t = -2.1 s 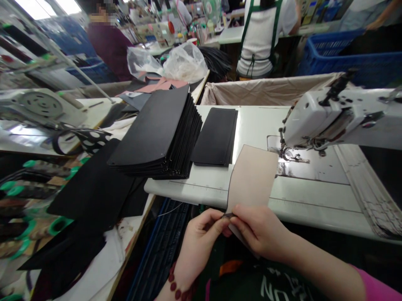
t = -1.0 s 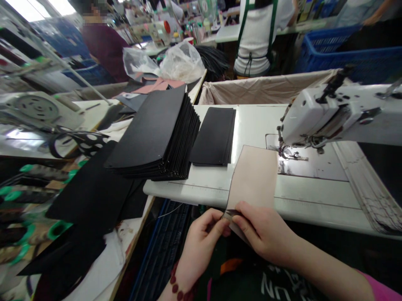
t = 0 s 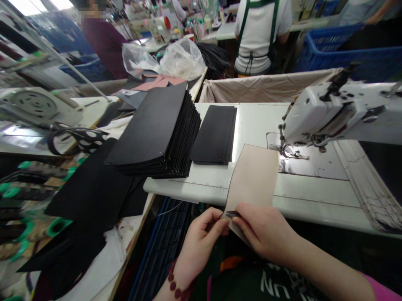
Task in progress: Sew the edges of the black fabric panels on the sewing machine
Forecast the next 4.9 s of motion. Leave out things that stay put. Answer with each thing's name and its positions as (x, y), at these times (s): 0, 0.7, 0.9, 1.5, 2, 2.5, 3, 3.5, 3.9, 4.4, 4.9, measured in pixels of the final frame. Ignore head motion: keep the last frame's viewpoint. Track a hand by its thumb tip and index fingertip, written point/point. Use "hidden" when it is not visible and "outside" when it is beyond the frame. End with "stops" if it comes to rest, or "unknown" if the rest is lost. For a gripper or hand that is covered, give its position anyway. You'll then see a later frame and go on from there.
small metal thread snips: (234, 214) (234, 211) (232, 212) (233, 214) (230, 215) (234, 208) (232, 209) (232, 211) (237, 203) (235, 205) (235, 209)
left hand: (227, 219)/(227, 227) (222, 219)/(224, 224) (223, 220)/(223, 227) (224, 220)/(226, 226) (227, 222)/(233, 223) (225, 217)/(225, 211) (227, 219)/(227, 214) (228, 220)/(232, 217) (225, 218)/(228, 203) (226, 216)/(228, 209) (226, 216)/(232, 212)
right hand: (237, 220)/(243, 226) (236, 218)/(241, 223) (235, 218)/(239, 224) (234, 221)/(237, 224) (233, 221)/(238, 227) (236, 214)/(240, 219) (235, 214)/(240, 220) (235, 218)/(240, 223) (239, 209)/(244, 215) (238, 211)/(242, 216) (236, 216)/(240, 220)

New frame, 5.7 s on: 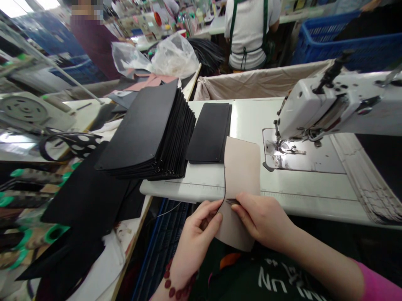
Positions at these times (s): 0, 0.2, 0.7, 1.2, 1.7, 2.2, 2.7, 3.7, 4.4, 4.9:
beige-backed fabric panel: (241, 188) (242, 188) (242, 191) (240, 191) (241, 193) (241, 193) (243, 196) (241, 197) (243, 198) (246, 200)
left hand: (221, 215)/(224, 202) (222, 215)/(225, 206) (224, 214)/(229, 209) (227, 214)/(229, 213) (219, 210)/(224, 199) (221, 211)/(227, 202) (223, 210)/(224, 198) (226, 212)/(230, 206) (223, 208)/(225, 197) (225, 209)/(228, 195)

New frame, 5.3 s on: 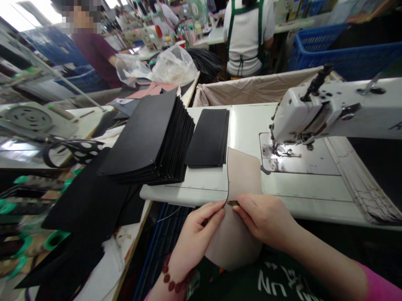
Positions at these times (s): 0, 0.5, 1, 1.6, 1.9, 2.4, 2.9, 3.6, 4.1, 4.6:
beige-backed fabric panel: (241, 204) (240, 205) (241, 206) (240, 208) (241, 207) (240, 209) (240, 209) (237, 211) (241, 213) (241, 214)
left hand: (224, 213)/(228, 200) (228, 214)/(231, 210) (225, 210)/(232, 201) (225, 211)/(234, 205) (226, 211)/(231, 204) (223, 209)/(228, 197) (224, 207)/(230, 198) (226, 212)/(231, 206) (225, 208)/(229, 198) (227, 208)/(232, 198)

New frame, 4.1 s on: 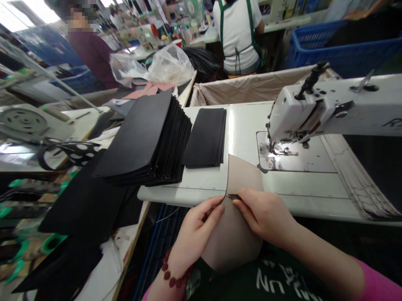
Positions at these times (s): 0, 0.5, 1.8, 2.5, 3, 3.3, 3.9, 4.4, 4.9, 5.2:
beige-backed fabric panel: (237, 212) (238, 213) (238, 214) (239, 214) (240, 215) (238, 213) (240, 219) stops
small metal thread snips: (234, 196) (234, 199) (237, 197) (235, 201) (237, 201) (235, 204) (243, 200) stops
left hand: (222, 208)/(225, 197) (223, 208)/(229, 198) (224, 207)/(229, 197) (226, 206)/(234, 200) (225, 207)/(233, 197) (225, 208)/(232, 200) (226, 207)/(231, 200) (228, 208)/(233, 200) stops
right hand: (237, 203)/(242, 207) (235, 205)/(241, 209) (239, 205)/(244, 208) (237, 207)/(242, 211) (240, 208)/(245, 213) (238, 211)/(243, 214) (243, 208)/(247, 209) (242, 209)/(246, 210) (242, 209)/(247, 216) (243, 208)/(247, 213)

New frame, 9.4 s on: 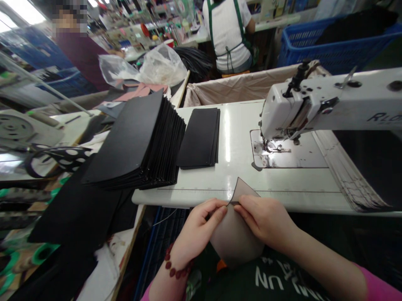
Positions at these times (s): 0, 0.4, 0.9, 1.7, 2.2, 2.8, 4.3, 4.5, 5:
beige-backed fabric panel: (237, 223) (236, 220) (237, 223) (238, 225) (239, 226) (240, 225) (241, 230) (242, 223) (244, 228)
small metal thread snips: (236, 203) (237, 205) (239, 202) (239, 203) (239, 204) (241, 204) (241, 205) (245, 201) (246, 202)
right hand: (239, 208)/(244, 214) (240, 211)/(245, 216) (241, 208)/(247, 213) (241, 210)/(245, 215) (241, 209)/(246, 215) (243, 211)/(248, 215) (244, 210)/(248, 216) (247, 208)/(251, 214) (249, 210)/(253, 214)

